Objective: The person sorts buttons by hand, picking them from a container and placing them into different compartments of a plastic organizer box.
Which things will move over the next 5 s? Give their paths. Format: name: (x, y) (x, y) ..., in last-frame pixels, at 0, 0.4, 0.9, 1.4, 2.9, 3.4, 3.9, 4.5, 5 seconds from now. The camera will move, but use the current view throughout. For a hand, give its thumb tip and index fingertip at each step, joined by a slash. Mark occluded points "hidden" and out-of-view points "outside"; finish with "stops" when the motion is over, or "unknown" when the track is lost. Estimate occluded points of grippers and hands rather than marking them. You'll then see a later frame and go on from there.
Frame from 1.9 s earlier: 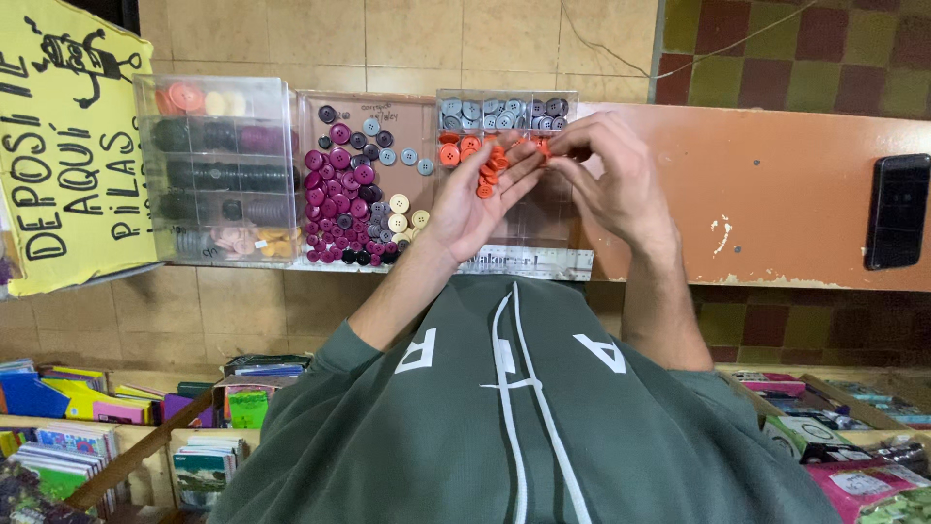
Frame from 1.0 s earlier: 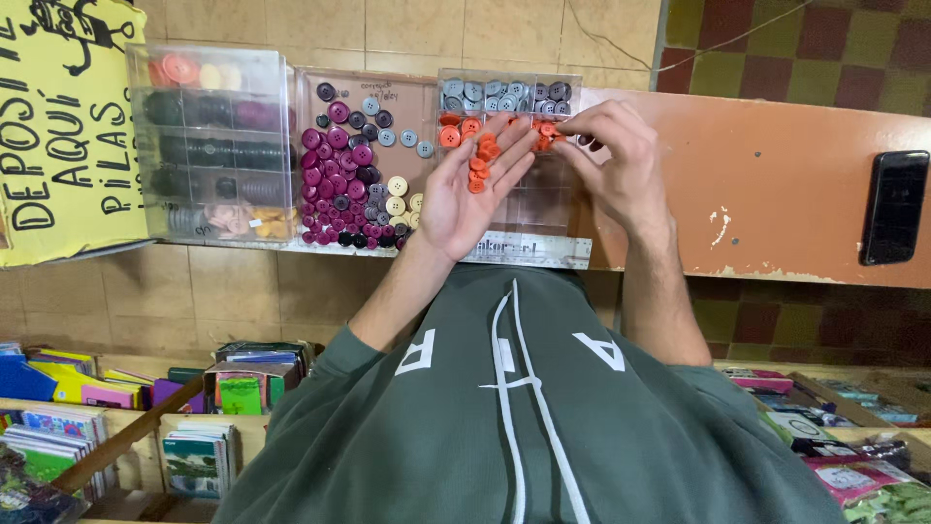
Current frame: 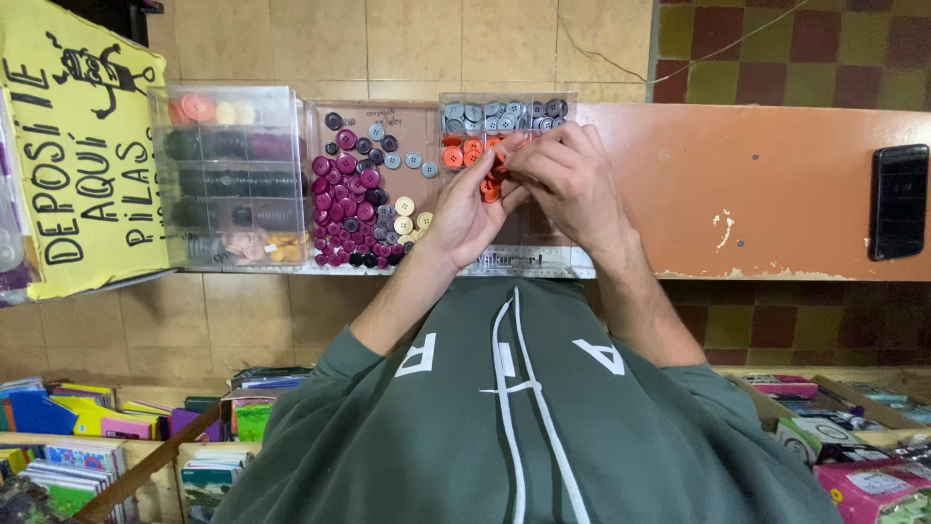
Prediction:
bunch of orange buttons: (492, 182) (489, 174) (472, 171) (485, 176) (484, 180) (480, 185) (473, 204) (485, 214) (504, 196)
left hand: (491, 153)/(518, 136) (486, 147)/(514, 134) (469, 143)/(491, 131) (476, 152)/(502, 122) (474, 142)/(509, 117) (473, 161)/(506, 132) (470, 181)/(491, 155) (479, 189)/(502, 167) (495, 183)/(515, 152)
right hand: (509, 167)/(508, 170) (539, 154)/(537, 152) (561, 149)/(564, 130) (495, 172)/(492, 150) (522, 176)/(525, 153) (482, 199)/(478, 187) (501, 197)/(503, 189) (543, 164)/(546, 150) (492, 202)/(505, 194)

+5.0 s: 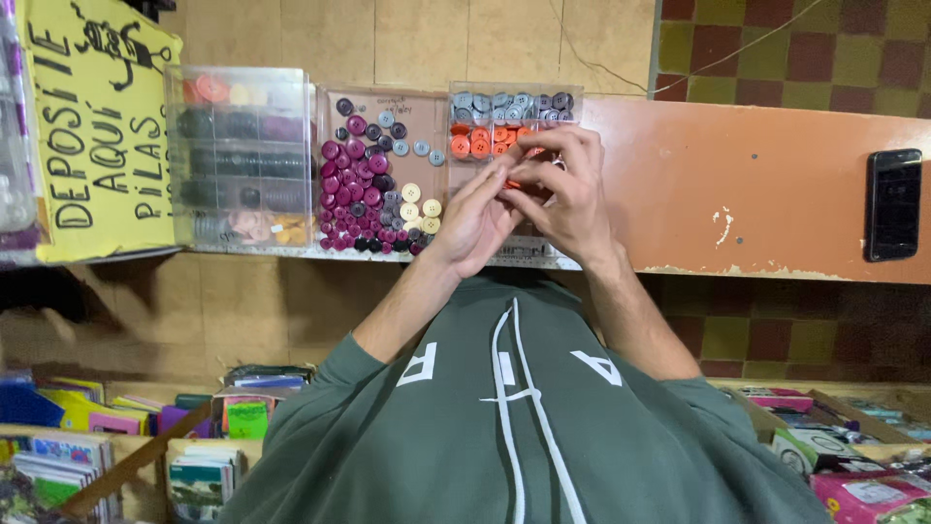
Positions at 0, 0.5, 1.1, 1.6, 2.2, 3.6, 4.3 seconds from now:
bunch of orange buttons: (511, 182) (503, 168) (508, 170) (513, 172) (552, 142) stops
left hand: (503, 169)/(522, 142) (508, 149)/(525, 116) (526, 154)/(541, 106) (530, 142)/(553, 110) (500, 154)/(508, 84) (423, 111)/(452, 70) (306, 197)/(300, 188)
right hand: (500, 186)/(513, 178) (558, 140)/(570, 129) (519, 160)/(523, 138) (540, 147)/(550, 143) (581, 123)/(585, 113) (566, 129)/(572, 123) (419, 220)/(404, 196)

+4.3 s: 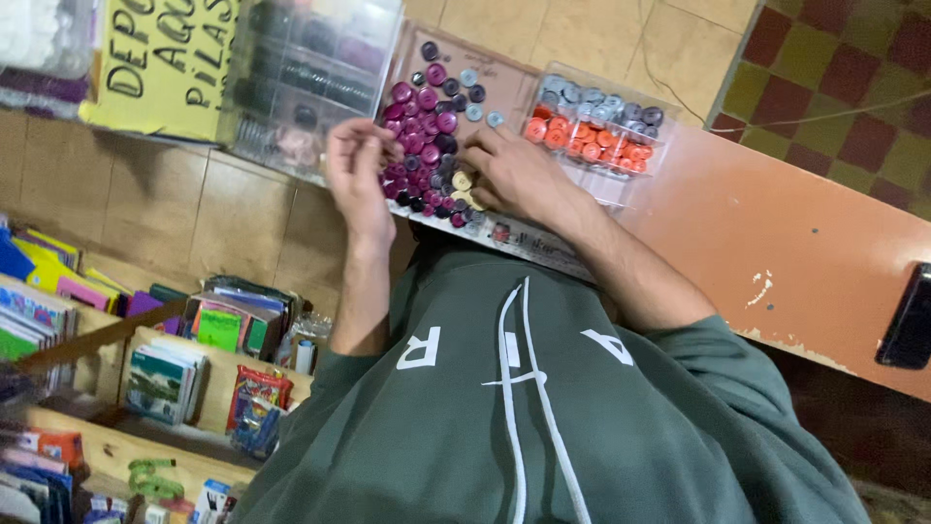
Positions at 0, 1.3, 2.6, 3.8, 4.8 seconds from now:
bunch of cream buttons: (464, 186) (414, 160) (454, 158) hidden (398, 152)
left hand: (375, 138)/(371, 126) (399, 134)/(418, 132) (442, 140)/(465, 128) (496, 162)/(503, 131) (381, 122)/(401, 105)
right hand: (477, 195)/(470, 166) (466, 190)/(463, 152) (448, 169)/(453, 146) (512, 199)/(517, 183) (474, 193)/(481, 174)

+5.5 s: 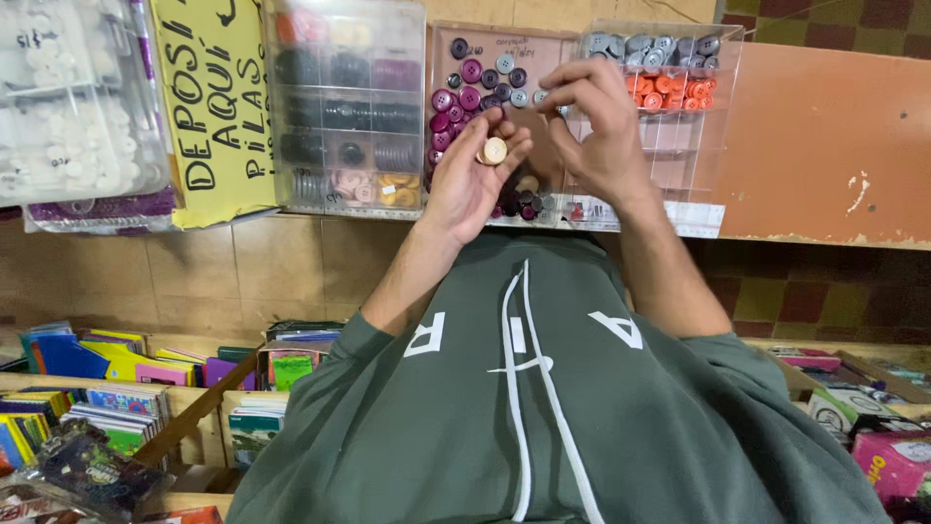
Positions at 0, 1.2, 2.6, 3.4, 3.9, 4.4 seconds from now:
bunch of cream buttons: (493, 151) (471, 107) (437, 142) (459, 139) (525, 114) (649, 138)
cream button: hidden hidden hidden hidden (652, 130) (732, 130)
left hand: (481, 123)/(500, 114) (463, 78)/(480, 70) (422, 109)/(434, 116) (444, 120)/(461, 98) (515, 90)/(539, 91) (641, 119)/(651, 114)
right hand: (544, 116)/(540, 113) (522, 188)/(535, 167) (511, 179)/(524, 155) (504, 201)/(520, 196) (643, 144)/(657, 136) (721, 137)/(730, 127)

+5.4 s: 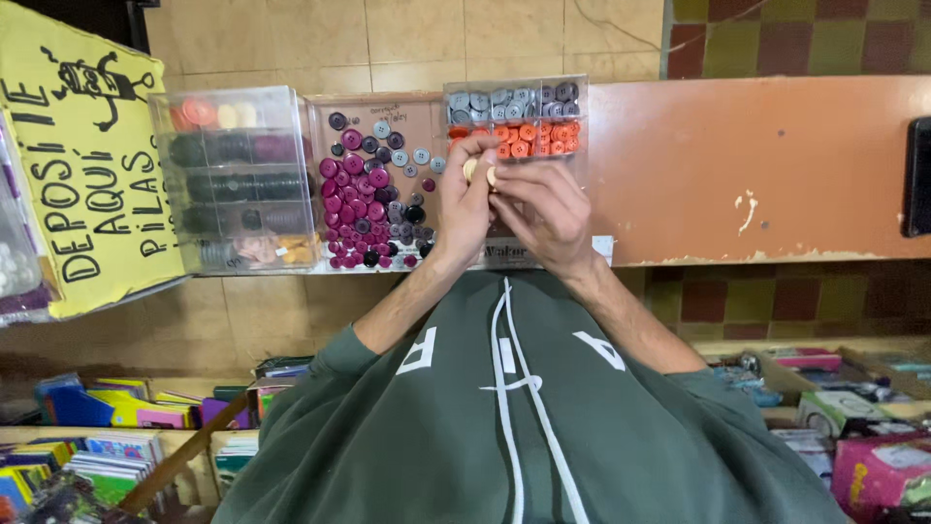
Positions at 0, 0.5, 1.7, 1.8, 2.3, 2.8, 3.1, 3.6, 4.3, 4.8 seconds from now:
bunch of cream buttons: (471, 170) (479, 165) (483, 166) (488, 167) (460, 139) (303, 155) (286, 181) (351, 180) (415, 171) (415, 183)
cream button: (492, 176) (505, 170) (519, 153) (525, 156) (585, 155) (489, 173) (466, 168) (468, 167) (463, 173) (454, 178)
left hand: (487, 154)/(495, 144) (495, 150)/(509, 138) (507, 153)/(518, 135) (511, 155)/(523, 136) (451, 111)/(467, 119) (279, 144)/(291, 131) (265, 169)/(270, 158) (336, 164)/(345, 150) (412, 171)/(432, 166) (427, 180)/(445, 171)
right hand: (489, 192)/(496, 184) (495, 183)/(507, 165) (517, 164)/(527, 149) (526, 161)/(537, 137) (580, 163)/(591, 152) (486, 179)/(484, 164) (464, 177)/(463, 164) (465, 176)/(459, 157) (462, 173)/(469, 157) (469, 168)/(474, 163)

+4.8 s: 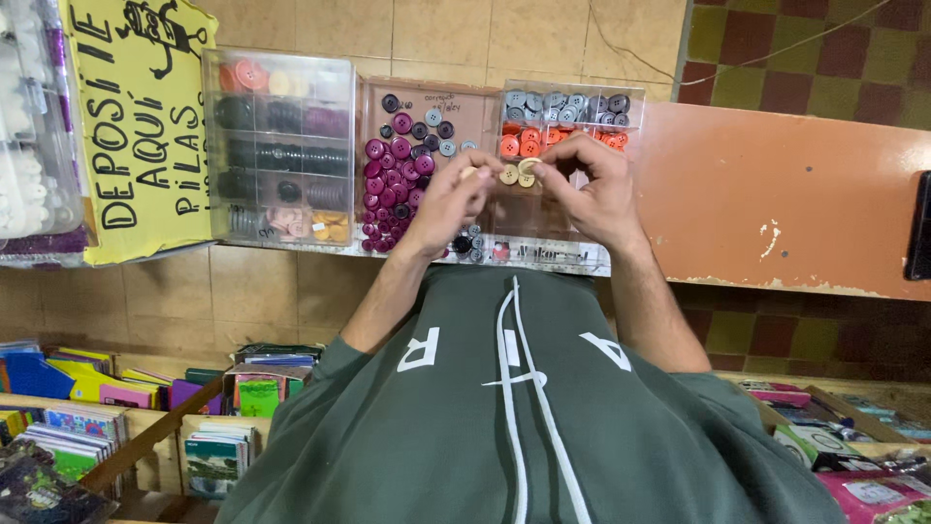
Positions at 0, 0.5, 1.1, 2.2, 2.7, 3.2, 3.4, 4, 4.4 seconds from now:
bunch of cream buttons: (470, 175) (496, 196) (462, 165) (487, 178) (478, 188) (478, 172) (509, 168) (518, 178) hidden
left hand: (484, 173)/(501, 167) (511, 198)/(519, 200) (470, 163)/(491, 153) (483, 158)/(508, 138) (480, 170)/(508, 143) (487, 163)/(486, 116) (515, 172)/(513, 116) (426, 136)/(471, 113) (394, 143)/(464, 100)
right hand: (532, 166)/(538, 161) (505, 196)/(505, 181) (541, 159)/(549, 151) (518, 183)/(525, 163) (526, 178)/(532, 165) (528, 179)/(532, 160) (500, 197)/(508, 175) (505, 192)/(516, 165) (499, 192)/(507, 179)

